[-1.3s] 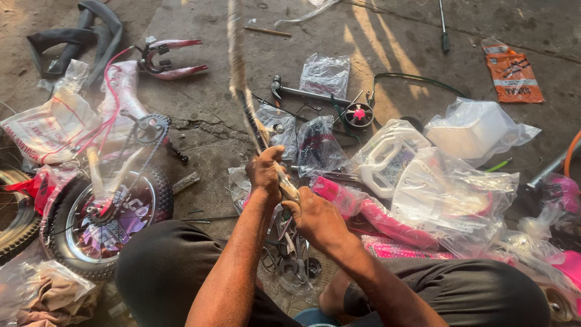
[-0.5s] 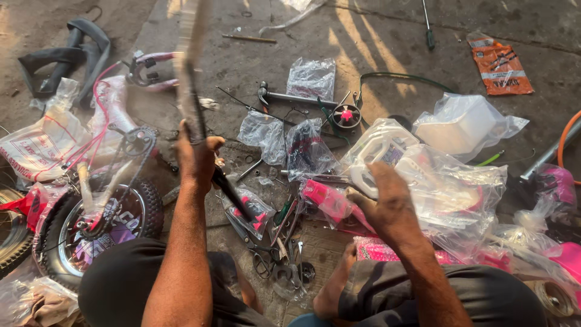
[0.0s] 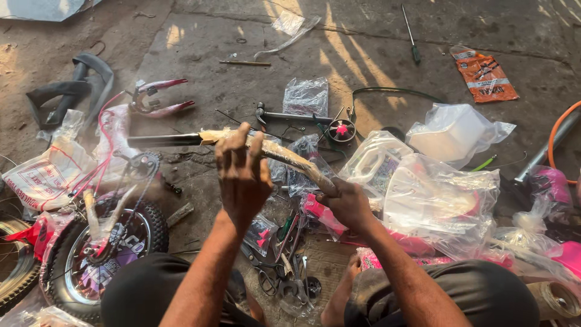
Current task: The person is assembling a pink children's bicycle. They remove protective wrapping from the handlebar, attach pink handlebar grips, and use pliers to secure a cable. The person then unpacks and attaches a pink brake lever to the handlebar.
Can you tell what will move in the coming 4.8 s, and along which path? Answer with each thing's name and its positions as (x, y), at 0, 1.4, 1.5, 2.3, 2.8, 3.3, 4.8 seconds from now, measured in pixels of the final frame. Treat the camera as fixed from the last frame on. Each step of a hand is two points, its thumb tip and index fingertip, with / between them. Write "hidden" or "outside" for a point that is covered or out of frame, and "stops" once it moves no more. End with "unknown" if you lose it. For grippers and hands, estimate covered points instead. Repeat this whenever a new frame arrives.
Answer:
black handlebar wrapped in brown paper: (268, 150) (314, 165) (318, 166) (317, 151) (321, 168) (324, 156) (281, 193)
brown paper wrapping sleeve: (329, 188) (231, 189) (223, 189) (298, 99) (287, 96) (314, 127) (266, 293)
left hand: (261, 160)/(258, 136) (284, 186)/(289, 176) (274, 166)/(265, 144) (299, 187)/(291, 191) (303, 191)/(295, 192) (301, 199)/(295, 195) (218, 168)/(236, 162)
right hand: (319, 197)/(330, 193) (309, 187)/(310, 183) (304, 187)/(308, 188) (321, 159)/(310, 156) (320, 163)/(313, 156) (316, 164)/(312, 164) (282, 198)/(276, 195)

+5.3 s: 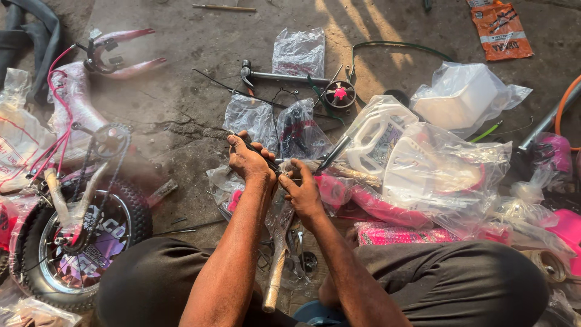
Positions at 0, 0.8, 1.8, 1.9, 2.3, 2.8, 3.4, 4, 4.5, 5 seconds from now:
black handlebar wrapped in brown paper: (290, 186) (301, 183) (326, 141) (319, 139) (304, 123) (288, 128) (264, 131) (195, 87) (250, 122) (277, 121)
brown paper wrapping sleeve: (275, 277) (269, 268) (331, 220) (338, 219) (328, 222) (315, 226) (310, 252) (386, 219) (274, 184) (165, 151)
left hand: (228, 136)/(245, 133) (259, 138)/(272, 140) (287, 130)/(307, 136) (278, 127)/(303, 134) (319, 148)/(320, 143) (315, 157)/(322, 160) (286, 142)/(294, 143) (238, 104)/(249, 105) (280, 142)/(287, 144) (296, 143)/(306, 144)
right hand: (283, 174)/(293, 157) (299, 172)/(290, 173) (361, 164)/(361, 157) (343, 178)/(340, 186) (327, 179)/(338, 171) (299, 216)/(296, 215) (298, 210)/(297, 206) (394, 188)/(391, 183) (318, 168)/(323, 158) (306, 187)/(300, 195)

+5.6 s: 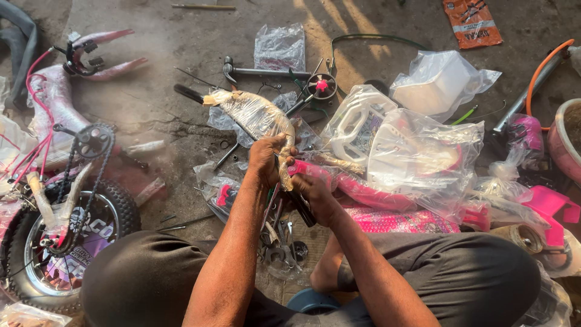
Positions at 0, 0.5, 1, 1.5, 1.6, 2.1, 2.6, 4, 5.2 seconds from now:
black handlebar wrapped in brown paper: (261, 116) (266, 115) (261, 115) (251, 112) (263, 114) (289, 119) (324, 106) (292, 120) (328, 124)
pink mudguard in plastic sleeve: (377, 196) (377, 196) (377, 196) (377, 196) (367, 195) (388, 147) (351, 186) (267, 190) (267, 190)
brown rag: hidden hidden hidden hidden hidden hidden hidden (345, 174) (381, 124)
left hand: (280, 134)/(289, 134) (285, 129)/(296, 127) (277, 124)/(287, 120) (276, 137)/(281, 141) (289, 145)/(293, 155) (310, 153)/(310, 164) (331, 145)/(331, 152) (297, 154)/(298, 153) (335, 156)/(333, 163)
right hand: (297, 178)/(286, 184) (307, 174)/(290, 191) (289, 185)/(289, 201) (335, 167)/(343, 158) (349, 177)/(362, 163) (374, 138)/(377, 136) (346, 166)/(348, 164) (346, 199)/(353, 177) (405, 108)/(400, 105)

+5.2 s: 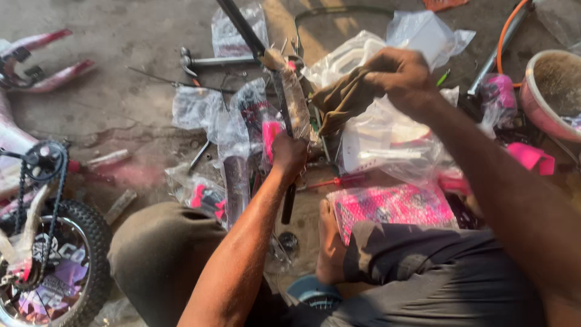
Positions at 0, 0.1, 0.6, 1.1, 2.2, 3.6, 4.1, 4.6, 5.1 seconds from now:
black handlebar wrapped in brown paper: (292, 104) (297, 102) (281, 133) (275, 143) (297, 121) (291, 116) (276, 122) (284, 122) (296, 116)
brown rag: (345, 98) (351, 97) (315, 130) (321, 102) hidden hidden hidden hidden hidden
white plastic basket in clear bag: (395, 141) (395, 141) (395, 141) (395, 141) (374, 135) (376, 127) (376, 75) (317, 9) (317, 9)
pink saddle with seat post: (409, 132) (409, 132) (409, 132) (409, 132) (409, 132) (409, 132) (397, 125) (387, 118) (397, 92)
clear bubble wrap cover: hidden hidden hidden hidden hidden hidden hidden (371, 143) (460, 38)
left hand: (305, 137)/(305, 145) (312, 139)/(312, 149) (303, 156)/(306, 161) (298, 163)/(298, 169) (317, 146)/(317, 156) (311, 140)/(313, 144) (300, 141)/(301, 144) (303, 143)/(305, 149) (317, 139)/(318, 143)
right hand: (367, 77)/(362, 73) (380, 85)/(375, 79) (321, 150)/(312, 125) (342, 104)/(335, 101) (386, 114)/(401, 102) (387, 120)/(383, 114) (395, 74)/(391, 69) (371, 134)/(384, 109) (415, 93)/(418, 94)

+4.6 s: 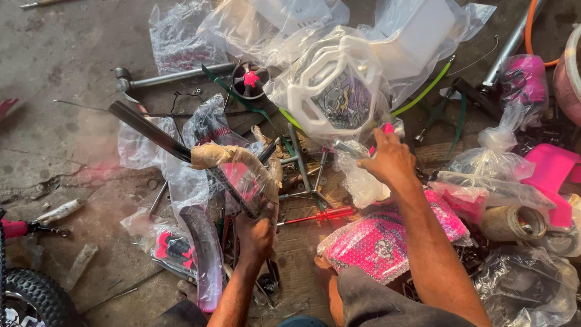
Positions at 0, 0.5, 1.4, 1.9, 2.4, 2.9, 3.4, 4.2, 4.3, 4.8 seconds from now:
black handlebar wrapped in brown paper: (245, 173) (258, 170) (272, 173) (257, 174) (253, 175) (245, 166) (229, 169) (60, 263) (69, 274) (98, 263)
white plastic backrest in clear bag: (334, 88) (334, 88) (334, 88) (426, 63) (508, 56) (505, 76) stops
pink saddle with seat post: (383, 141) (399, 114) (287, 193) stops
clear bubble wrap cover: (361, 177) (494, 45) (379, 74) (402, 85) (429, 96) (422, 104) stops
left hand: (271, 200)/(273, 206) (284, 202)/(288, 201) (292, 207)/(294, 200) (282, 212)/(283, 205) (281, 211)/(281, 205) (274, 205)/(279, 199) (265, 209)/(267, 202) (97, 238)/(143, 207) (120, 224)/(158, 200) (124, 245)/(154, 229)
right hand: (362, 166)/(379, 130) (420, 121)/(423, 122) (342, 150)/(337, 118) (423, 96)/(430, 93) (481, 81)/(527, 72) (339, 93)/(341, 74) (310, 115)/(304, 125) (82, 253)/(133, 234) (98, 275)/(133, 255) (192, 262)/(198, 259)

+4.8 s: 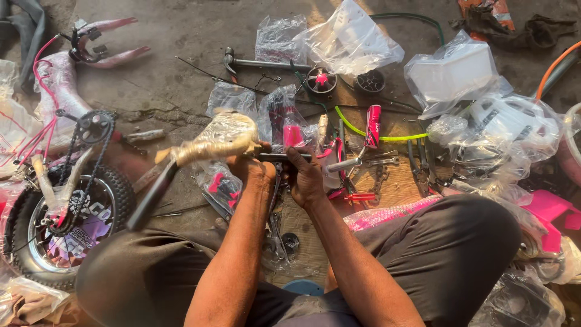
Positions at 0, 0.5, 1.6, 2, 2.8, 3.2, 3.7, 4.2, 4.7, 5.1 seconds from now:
black handlebar wrapped in brown paper: (222, 138) (202, 109) (200, 111) (206, 111) (198, 104) (206, 83) (228, 79) (231, 87) (253, 100) (271, 94)
left hand: (230, 143)/(252, 140) (212, 129)/(230, 124) (210, 125)/(228, 124) (215, 121)/(231, 123) (212, 120)/(226, 117) (220, 108)/(224, 102) (219, 101)/(232, 100) (235, 107)/(242, 100) (257, 111)/(269, 113) (263, 115)/(278, 119)
right hand: (290, 148)/(291, 151) (288, 146)/(281, 145) (295, 163)/(295, 153) (297, 153)/(291, 153) (278, 164)/(283, 153) (276, 165)/(281, 157) (277, 167)/(281, 158) (275, 167)/(280, 158) (269, 166)/(274, 160) (273, 161)/(280, 153)

